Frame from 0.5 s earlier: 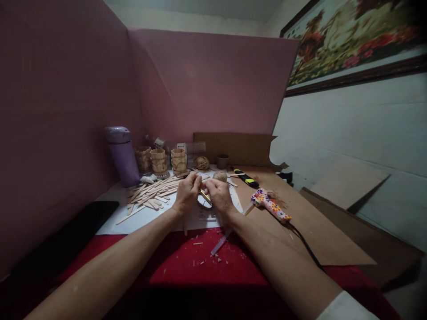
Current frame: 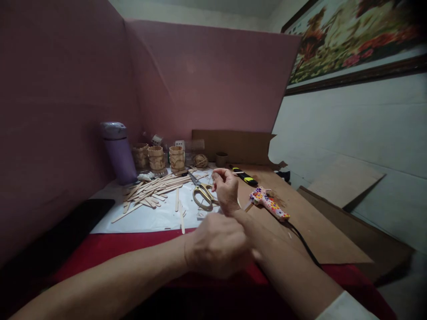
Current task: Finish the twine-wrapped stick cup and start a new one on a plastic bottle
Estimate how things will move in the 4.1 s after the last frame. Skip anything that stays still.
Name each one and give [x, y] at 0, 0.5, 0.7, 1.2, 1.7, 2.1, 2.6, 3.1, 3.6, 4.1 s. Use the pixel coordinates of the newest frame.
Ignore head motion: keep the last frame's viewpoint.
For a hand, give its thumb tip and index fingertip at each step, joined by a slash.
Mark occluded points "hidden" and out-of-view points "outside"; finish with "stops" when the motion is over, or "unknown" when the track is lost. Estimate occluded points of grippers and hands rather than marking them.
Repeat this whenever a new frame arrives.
gold-handled scissors: [201, 191] [201, 191] [201, 191] [201, 191] [201, 191] [200, 189] [201, 189] [204, 187] [206, 187] [202, 180]
left hand: [257, 253]/[242, 258] [226, 210]/[230, 217] [215, 191]/[214, 201] [200, 170]/[197, 176] [179, 164]/[179, 171] [179, 179]/[180, 178] [173, 179]/[173, 182] [193, 180]/[192, 181] [184, 180]/[184, 181] [201, 187]/[201, 191]
right hand: [214, 167]/[214, 172] [215, 169]/[212, 182] [211, 171]/[212, 178] [229, 163]/[213, 169] [224, 164]/[217, 170] [204, 196]/[209, 190] [207, 195]/[210, 189] [210, 194]/[213, 187] [210, 192]/[213, 186] [206, 194]/[209, 190]

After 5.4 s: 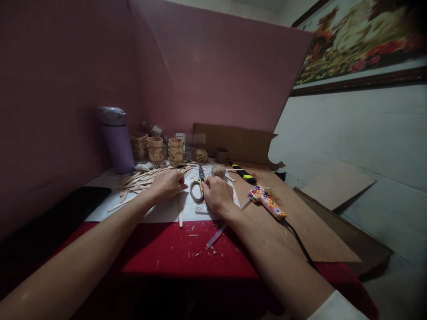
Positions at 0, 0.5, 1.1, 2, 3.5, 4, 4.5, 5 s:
clear plastic bottle: [190, 139] [190, 139] [190, 139] [190, 139] [200, 128] [203, 144] [211, 151] [209, 150]
left hand: [185, 187]/[180, 188] [182, 196]/[180, 195] [185, 179]/[186, 183] [184, 177]/[187, 182] [186, 172]/[188, 175] [215, 160]/[207, 156] [219, 171]/[211, 162] [217, 173]/[207, 163]
right hand: [203, 183]/[205, 186] [205, 181]/[206, 185] [217, 172]/[212, 177] [210, 171]/[206, 172] [200, 145]/[201, 147] [200, 176]/[210, 162] [201, 181]/[211, 167] [202, 180]/[209, 169]

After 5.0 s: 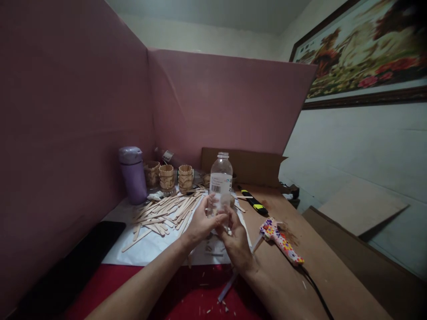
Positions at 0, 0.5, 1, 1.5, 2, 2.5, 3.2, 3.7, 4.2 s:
wooden craft stick: hidden hidden hidden hidden hidden hidden [187, 187] [213, 201] [217, 206]
left hand: [228, 214]/[218, 199] [220, 204]/[220, 199] [219, 203]/[221, 199] [220, 206]/[222, 201] [219, 203]/[221, 198] [186, 209]/[187, 211] [188, 194]/[188, 194] [221, 208]/[212, 209] [225, 212]/[215, 211]
right hand: [214, 221]/[219, 205] [216, 218]/[220, 205] [217, 219]/[219, 206] [219, 217]/[218, 206] [218, 219]/[218, 206] [224, 214]/[225, 206] [221, 215]/[221, 208] [221, 212]/[219, 211] [216, 216]/[217, 213]

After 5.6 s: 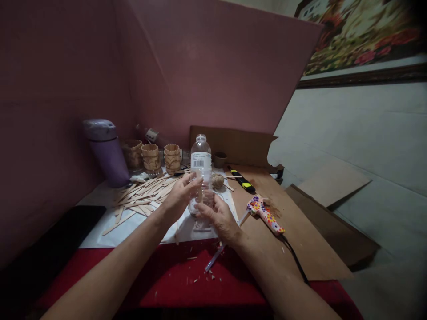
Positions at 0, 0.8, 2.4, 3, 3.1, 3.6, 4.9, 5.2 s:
clear plastic bottle: [201, 172] [199, 171] [189, 181] [193, 170] [193, 169] [193, 169] [179, 156] [172, 150]
wooden craft stick: [199, 187] [200, 187] [193, 189] [198, 186] [199, 186] [200, 186] [181, 177] [178, 173]
left hand: [204, 177]/[206, 177] [206, 179]/[205, 176] [197, 175]/[195, 179] [203, 178]/[195, 172] [203, 178]/[195, 171] [204, 178]/[196, 171] [189, 169]/[184, 164] [186, 167]/[174, 154]

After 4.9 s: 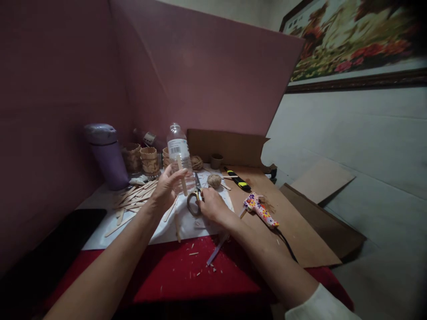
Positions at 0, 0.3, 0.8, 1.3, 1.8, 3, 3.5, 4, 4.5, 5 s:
clear plastic bottle: [179, 157] [172, 152] [149, 140] [140, 143] [141, 144] [174, 160] [175, 162] [168, 159] [179, 159] [191, 161]
small black cutting pliers: hidden hidden hidden [178, 175] [178, 176] [205, 169] [206, 196] [215, 199] [221, 214] [225, 209]
wooden craft stick: [182, 177] [179, 174] [165, 166] [161, 166] [160, 166] [173, 173] [169, 176] [168, 171] [176, 176] [182, 180]
left hand: [189, 169]/[184, 165] [186, 168]/[174, 156] [170, 159]/[149, 149] [164, 157]/[145, 151] [163, 158]/[146, 153] [181, 170]/[180, 167] [174, 168]/[180, 167] [174, 166]/[174, 164] [183, 170]/[183, 165] [190, 178]/[192, 170]
right hand: [199, 200]/[199, 198] [199, 201]/[200, 196] [196, 191]/[199, 192] [178, 176]/[179, 171] [180, 178]/[175, 177] [206, 161]/[206, 167] [189, 190]/[190, 190] [203, 191]/[211, 194] [223, 211]/[226, 209] [233, 212]/[230, 215]

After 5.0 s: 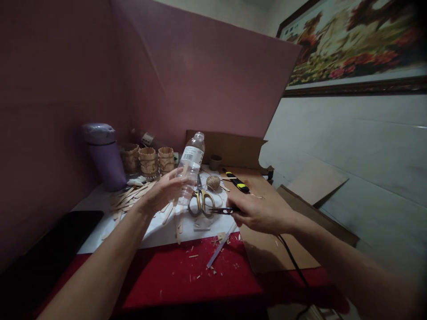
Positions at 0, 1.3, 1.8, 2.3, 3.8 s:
clear plastic bottle: [191, 163] [201, 169] [201, 169] [204, 169] [201, 163]
small black cutting pliers: [225, 211] [212, 191] [214, 191] [216, 190] [214, 186]
wooden craft stick: [181, 181] [189, 192] [190, 192] [188, 188] [187, 185]
left hand: [190, 180]/[192, 172] [199, 189]/[200, 176] [200, 188]/[199, 174] [196, 183]/[199, 171] [196, 179]/[195, 170]
right hand: [233, 214]/[230, 216] [210, 186]/[215, 203] [209, 185]/[215, 201] [214, 186]/[217, 201] [209, 181]/[215, 196]

